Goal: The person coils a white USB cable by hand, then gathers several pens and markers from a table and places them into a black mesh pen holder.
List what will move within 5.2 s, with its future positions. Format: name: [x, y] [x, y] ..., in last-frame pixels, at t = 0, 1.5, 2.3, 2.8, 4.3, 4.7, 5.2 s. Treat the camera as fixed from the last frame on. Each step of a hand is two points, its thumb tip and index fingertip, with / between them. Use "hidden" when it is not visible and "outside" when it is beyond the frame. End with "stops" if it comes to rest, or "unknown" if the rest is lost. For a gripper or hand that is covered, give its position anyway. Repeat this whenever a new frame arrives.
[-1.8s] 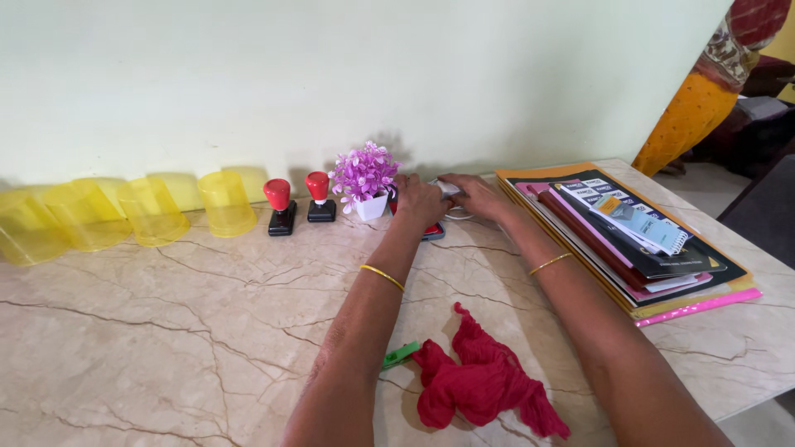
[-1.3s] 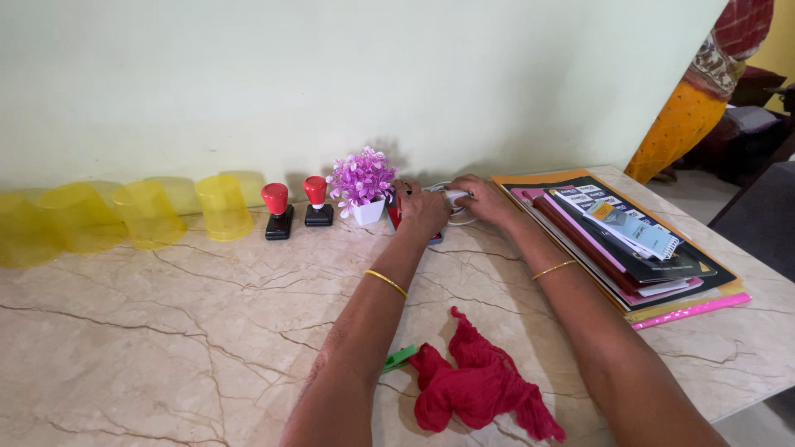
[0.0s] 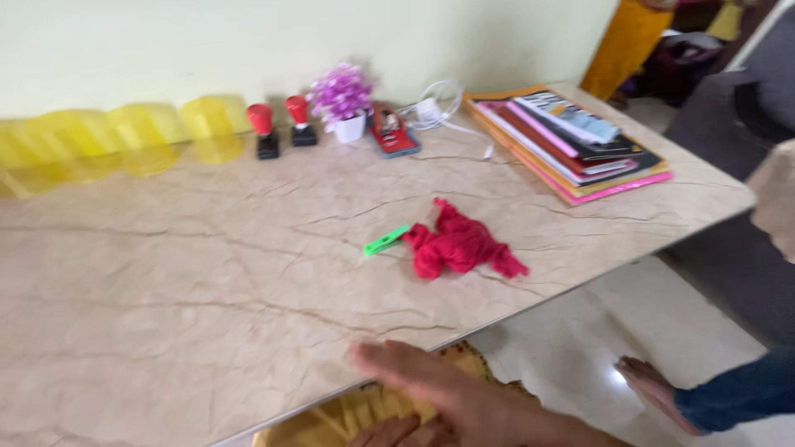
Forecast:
red cloth: [457, 246] [375, 311] [386, 298] [367, 284] outside outside outside
green clothespin: [386, 241] [386, 241] [386, 241] [225, 281] outside stops
left hand: [365, 372]/[355, 327] [185, 254]/[124, 174] [316, 312]/[321, 258] [198, 313]/[203, 302] outside outside outside
right hand: [391, 421]/[371, 350] [381, 340]/[377, 320] [372, 337]/[373, 314] [350, 336]/[341, 290] outside outside outside/[251, 444]

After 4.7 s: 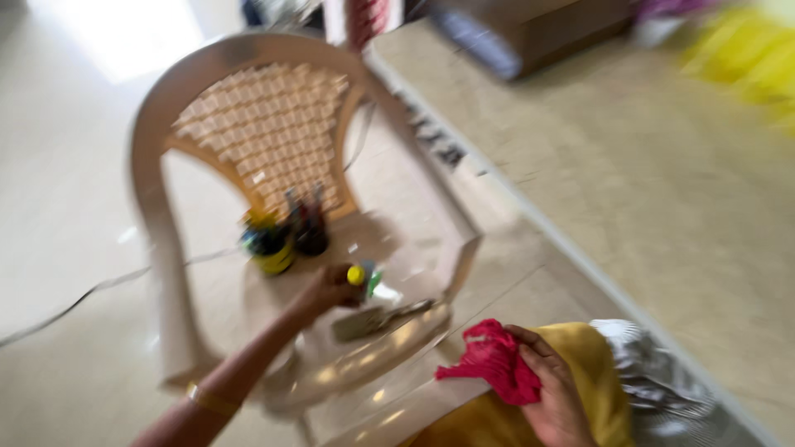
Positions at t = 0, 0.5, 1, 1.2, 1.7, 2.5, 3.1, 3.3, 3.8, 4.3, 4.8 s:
red cloth: [494, 360] [614, 353] [640, 392] [624, 383] [635, 387] outside outside outside outside outside outside
grey stamp with yellow knob: [360, 273] [619, 416] outside [617, 424] [634, 426] outside outside outside outside outside outside
left hand: [364, 288]/[369, 277] [603, 405]/[601, 393] [628, 424]/[643, 417] [608, 410]/[617, 410] [614, 388]/[624, 388] outside outside outside outside outside outside
right hand: [525, 346]/[510, 326] [645, 386]/[659, 359] [650, 416]/[656, 394] [640, 415]/[641, 399] [650, 425]/[658, 403] outside outside outside outside outside outside

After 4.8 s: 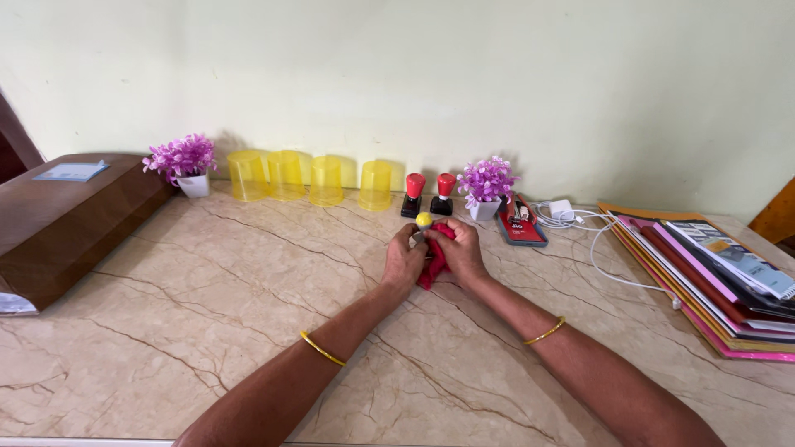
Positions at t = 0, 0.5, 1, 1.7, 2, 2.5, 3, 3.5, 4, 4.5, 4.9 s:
red cloth: [434, 257] [430, 255] [427, 260] [425, 248] [437, 259] [441, 253] [454, 236] [501, 247] [478, 249] [474, 254] [480, 242]
grey stamp with yellow knob: [424, 226] [427, 214] [414, 229] [391, 206] [417, 220] [428, 229] [501, 196] [648, 151] [617, 220] [607, 224] [612, 212]
white USB cable: [588, 220] [588, 220] [588, 220] [588, 220] [588, 220] [588, 220] [588, 220] [581, 220] [566, 216] [560, 226] [570, 223]
left hand: [425, 245]/[427, 231] [430, 228]/[420, 219] [417, 238]/[420, 233] [394, 211]/[392, 206] [420, 227]/[413, 219] [424, 239]/[421, 224] [491, 247]/[476, 193] [618, 292]/[624, 290] [584, 229]/[572, 235] [560, 203]/[560, 215] [566, 214]/[545, 190]
right hand: [428, 233]/[427, 228] [434, 232]/[426, 233] [432, 247]/[429, 241] [441, 243]/[429, 235] [431, 237]/[430, 231] [432, 246]/[440, 223] [505, 194]/[501, 178] [664, 155]/[665, 135] [625, 221]/[617, 205] [619, 224]/[609, 213] [620, 214]/[620, 203]

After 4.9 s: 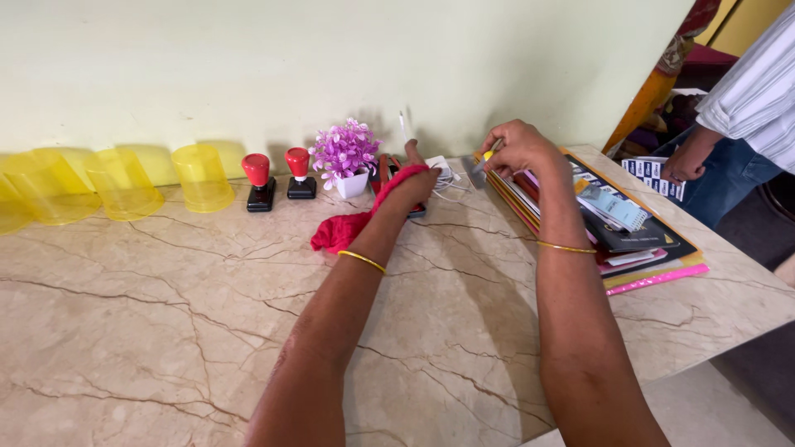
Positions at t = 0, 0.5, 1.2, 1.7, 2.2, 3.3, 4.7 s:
red cloth: [354, 221] [360, 207] [368, 207] [364, 212] [366, 213] [358, 206] [358, 208]
grey stamp with yellow knob: [478, 166] [467, 171] [473, 174] [470, 150] [465, 155] [459, 152] [466, 146]
left hand: [437, 173]/[412, 148] [433, 169]/[432, 131] [454, 163]/[423, 149] [430, 174]/[418, 166] [432, 176]/[419, 172] [414, 161]/[410, 156] [426, 163]/[426, 161]
right hand: [486, 167]/[484, 155] [468, 169]/[472, 155] [475, 167]/[471, 162] [474, 151]/[472, 139] [462, 150]/[459, 142] [471, 154]/[469, 124] [462, 148]/[466, 138]

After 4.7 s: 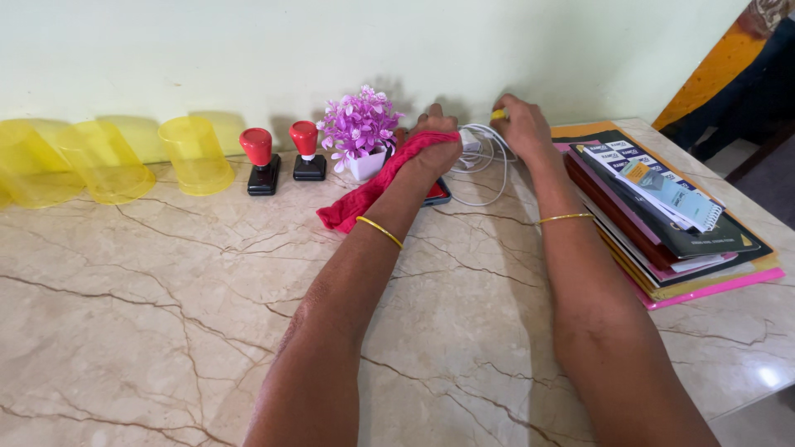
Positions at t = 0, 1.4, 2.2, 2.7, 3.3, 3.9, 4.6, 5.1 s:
red cloth: [373, 189] [374, 185] [364, 189] [370, 190] [369, 188] [360, 204] [408, 206] [408, 206]
grey stamp with yellow knob: [498, 120] [508, 133] [479, 137] [484, 142] [510, 144] [509, 157] stops
white charger adapter: [468, 140] [468, 140] [457, 143] [466, 159] [465, 158] [443, 149] [435, 155] [435, 155]
white USB cable: [478, 149] [484, 145] [472, 146] [471, 158] [473, 156] [476, 104] [461, 110] [413, 6]
left hand: [451, 139]/[451, 137] [492, 157]/[459, 119] [440, 149]/[436, 141] [452, 151]/[445, 144] [448, 153]/[442, 145] [454, 96]/[452, 89] [492, 82]/[479, 63] outside
right hand: [494, 123]/[498, 111] [503, 110]/[503, 110] [485, 135]/[486, 127] [486, 147]/[483, 123] [511, 131]/[503, 133] [476, 131]/[494, 58] [477, 79]/[473, 73] [483, 53]/[474, 36]

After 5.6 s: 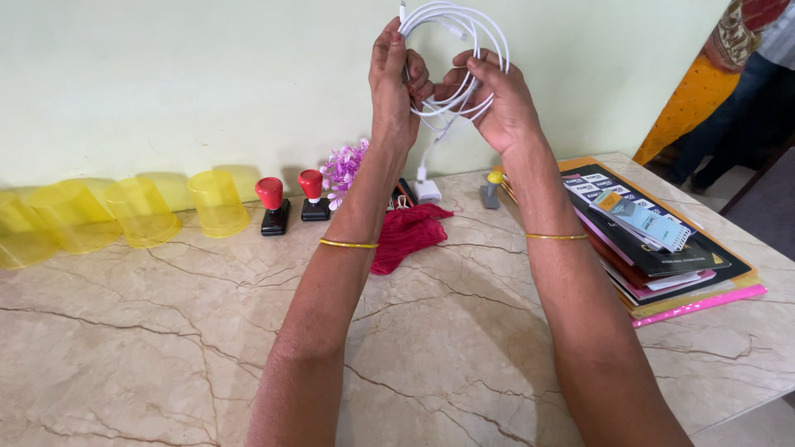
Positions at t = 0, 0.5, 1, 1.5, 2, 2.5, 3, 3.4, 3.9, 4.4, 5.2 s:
white USB cable: [452, 60] [477, 118] [453, 166] [456, 201] [396, 121] outside outside [80, 386] [171, 443] outside outside
white USB cable: hidden hidden hidden hidden [471, 321] [543, 290] stops
left hand: [401, 38]/[407, 25] [457, 116]/[404, 39] [446, 149]/[445, 138] [470, 141]/[455, 131] outside outside unknown
right hand: [475, 62]/[461, 61] [477, 98]/[483, 101] [480, 138]/[471, 138] [481, 156]/[478, 154] [503, 104]/[500, 104] [501, 175]/[494, 168] [344, 269]/[341, 271] outside outside outside/[506, 416] outside/[493, 415]

